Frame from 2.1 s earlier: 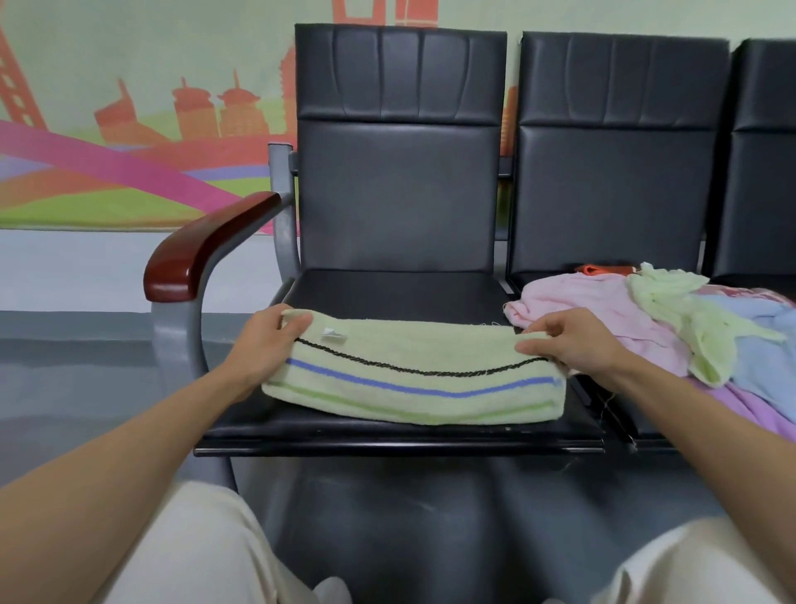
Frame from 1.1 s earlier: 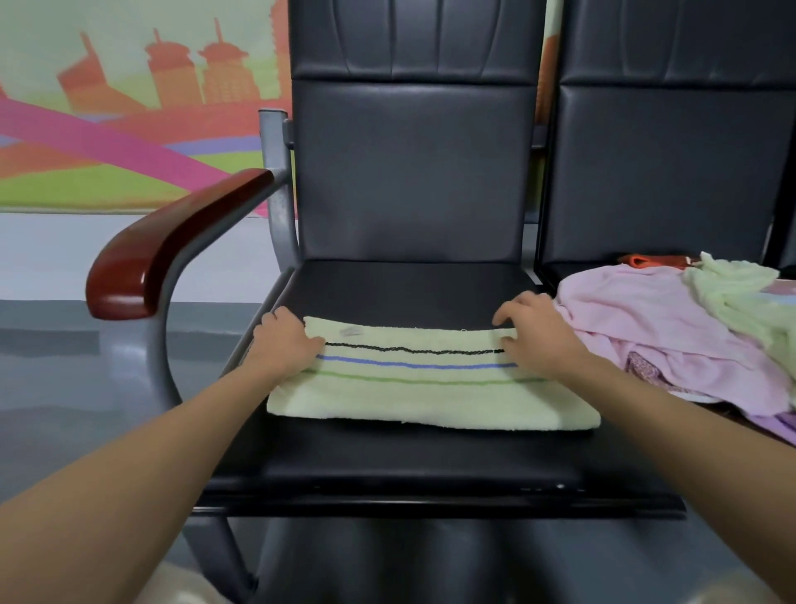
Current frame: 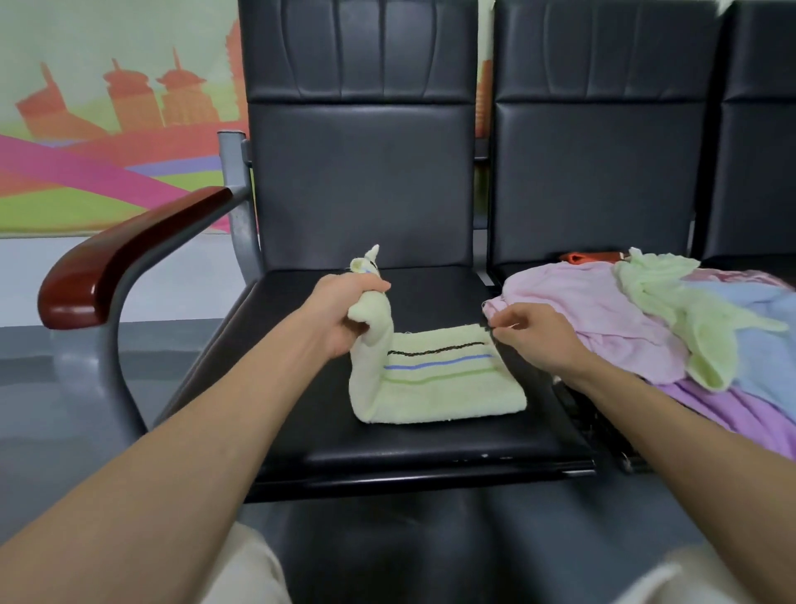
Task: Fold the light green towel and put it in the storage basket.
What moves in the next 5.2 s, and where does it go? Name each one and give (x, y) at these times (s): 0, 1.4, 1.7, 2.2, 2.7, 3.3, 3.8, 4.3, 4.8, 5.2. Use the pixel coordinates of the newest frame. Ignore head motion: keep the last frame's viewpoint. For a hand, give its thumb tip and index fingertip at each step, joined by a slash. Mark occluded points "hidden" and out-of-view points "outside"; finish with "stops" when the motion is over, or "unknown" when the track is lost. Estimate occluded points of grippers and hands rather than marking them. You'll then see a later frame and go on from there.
light green striped towel: (417, 367) (428, 406) (426, 392) (418, 391) (422, 396) (396, 374) outside outside outside outside
left hand: (389, 289)/(383, 285) (368, 454)/(386, 405) (373, 390)/(388, 375) (387, 329)/(376, 345) (388, 373)/(349, 387) (370, 329)/(364, 308) outside outside outside outside
right hand: (497, 329)/(489, 326) (433, 396)/(453, 390) (453, 454)/(450, 396) (470, 377)/(466, 383) (471, 394)/(471, 386) (439, 403)/(432, 380) (74, 460)/(140, 426) outside outside (82, 554)/(94, 547)

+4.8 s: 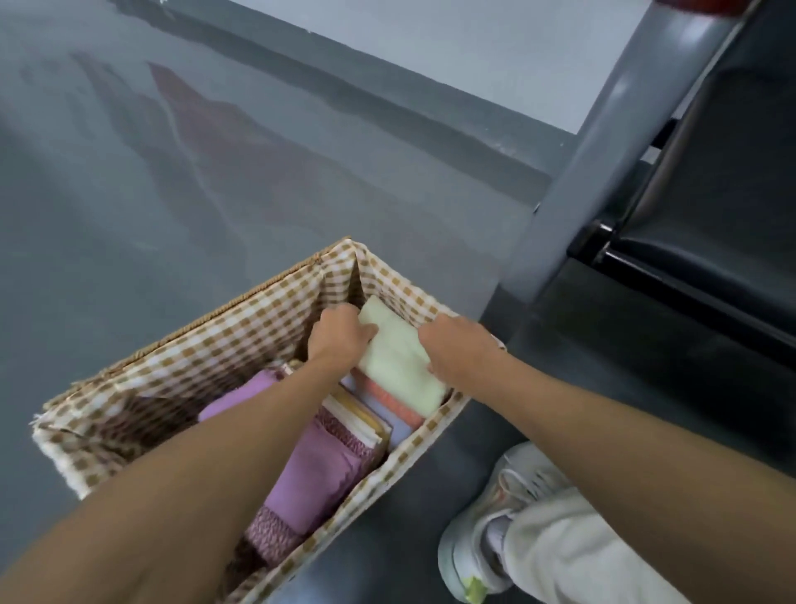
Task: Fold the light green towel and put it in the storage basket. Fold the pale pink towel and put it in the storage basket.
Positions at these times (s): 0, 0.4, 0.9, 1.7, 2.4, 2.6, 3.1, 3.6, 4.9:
light green striped towel: (398, 357) (414, 365) stops
left hand: (372, 324)/(357, 319) (495, 243)/(491, 234) outside outside outside outside outside outside outside
right hand: (432, 340)/(424, 338) (608, 287)/(597, 287) outside outside outside outside outside outside outside

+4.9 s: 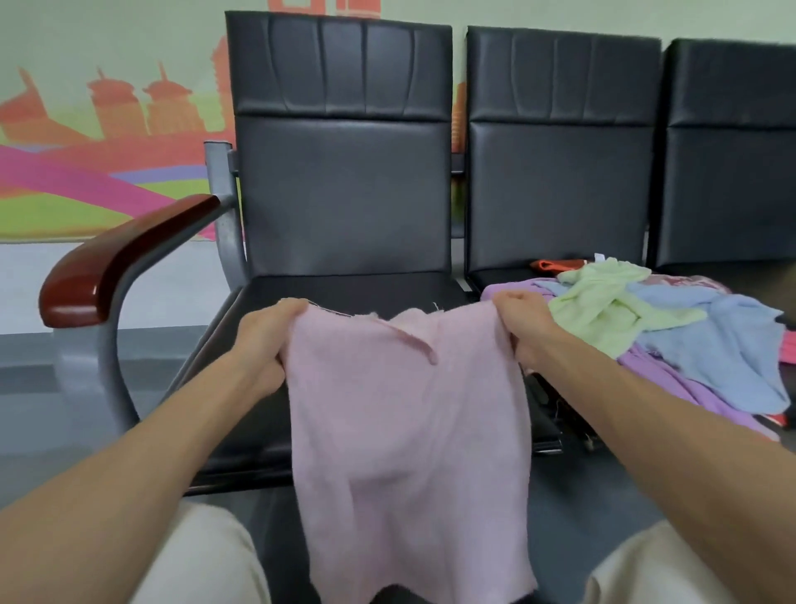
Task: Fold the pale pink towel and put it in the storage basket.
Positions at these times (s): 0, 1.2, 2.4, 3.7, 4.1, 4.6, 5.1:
pale pink towel: (410, 448) (384, 417) (392, 442) (372, 414) (368, 395) (367, 368) (365, 367)
left hand: (314, 306)/(314, 309) (213, 255)/(200, 283) (175, 289)/(213, 287) (240, 298)/(243, 295) (273, 300)/(276, 296) (318, 350)/(316, 341) (305, 443)/(303, 412)
right hand: (496, 307)/(488, 308) (530, 258)/(537, 284) (577, 291)/(560, 278) (509, 294)/(495, 296) (456, 290)/(448, 290) (434, 331)/(429, 330) (472, 383)/(463, 391)

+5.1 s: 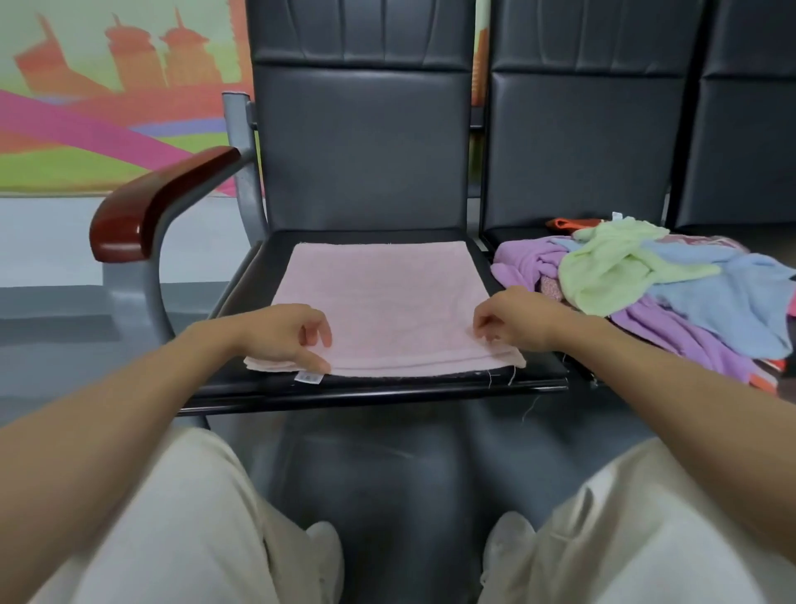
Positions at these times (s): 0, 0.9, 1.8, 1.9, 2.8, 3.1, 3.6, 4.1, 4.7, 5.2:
pale pink towel: (386, 309) (386, 314) (386, 302) (385, 302) (394, 332) (393, 336) (382, 331) (375, 325) (443, 318) (447, 325)
left hand: (332, 372)/(329, 347) (308, 381)/(314, 355) (290, 322)/(286, 325) (282, 320)/(290, 327) (283, 249)/(292, 253) (293, 275)/(301, 275) (296, 311)/(262, 318) (299, 281)/(301, 288) (452, 271)/(451, 259) (431, 287)/(446, 296)
right hand: (486, 326)/(477, 333) (474, 378)/(478, 359) (498, 343)/(512, 331) (498, 346)/(529, 336) (491, 263)/(480, 269) (479, 280)/(471, 286) (406, 325)/(406, 315) (398, 319)/(394, 310) (518, 280)/(507, 282) (475, 305)/(471, 311)

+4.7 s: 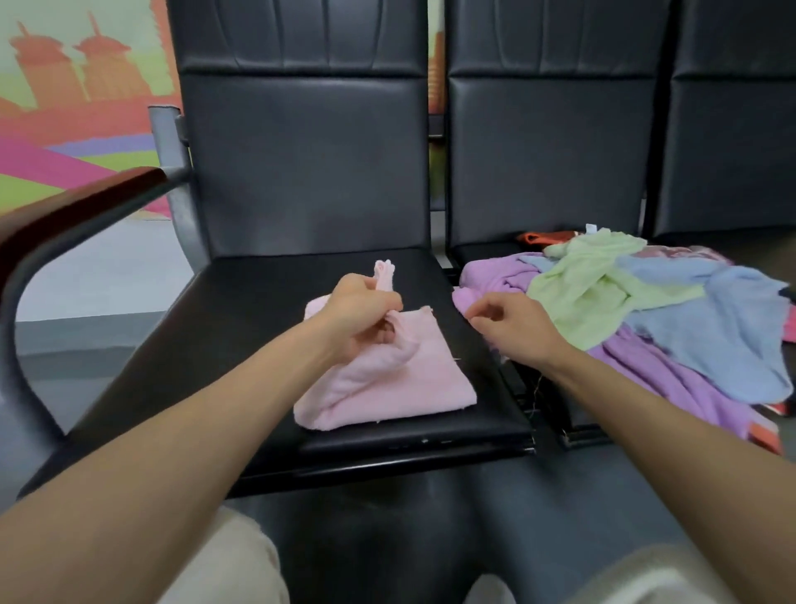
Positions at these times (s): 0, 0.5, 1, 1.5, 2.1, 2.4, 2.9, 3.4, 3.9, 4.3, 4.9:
pale pink towel: (388, 367) (395, 374) (366, 382) (351, 372) (358, 359) (362, 356) (371, 379) (372, 378) (225, 327) outside outside
left hand: (396, 312)/(393, 298) (375, 330)/(393, 339) (336, 404)/(339, 391) (289, 381)/(304, 369) (310, 315)/(303, 312) (311, 328)/(295, 349) (311, 356)/(304, 349) (318, 363)/(331, 364) (140, 287)/(160, 263) outside outside
right hand: (476, 317)/(465, 319) (423, 353)/(419, 359) (372, 369)/(399, 379) (375, 443)/(369, 386) (402, 341)/(408, 335) (403, 340)/(414, 341) (403, 401)/(399, 384) (411, 402)/(403, 365) (264, 365)/(279, 344) outside outside

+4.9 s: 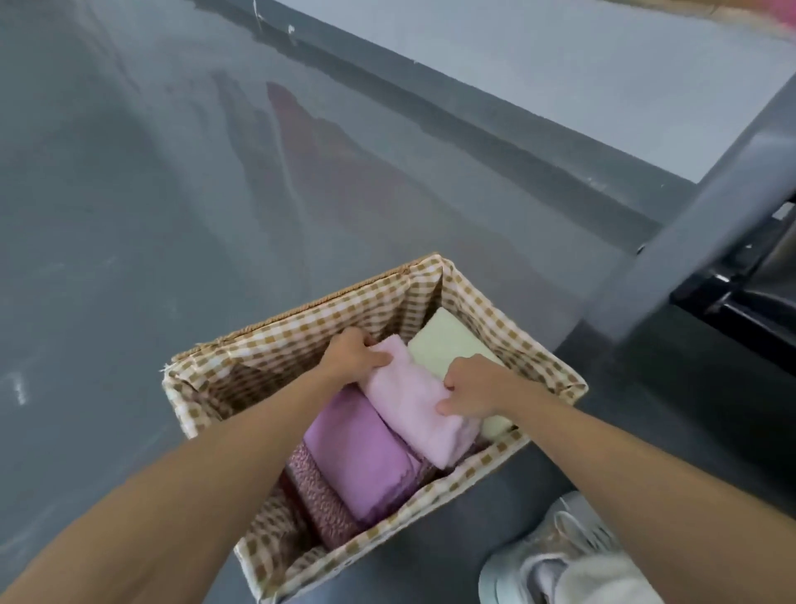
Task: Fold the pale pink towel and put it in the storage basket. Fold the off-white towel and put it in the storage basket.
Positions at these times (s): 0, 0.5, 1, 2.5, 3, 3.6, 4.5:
left hand: (390, 356)/(378, 358) (447, 328)/(439, 312) outside unknown
right hand: (435, 405)/(461, 394) (510, 376)/(512, 366) outside unknown

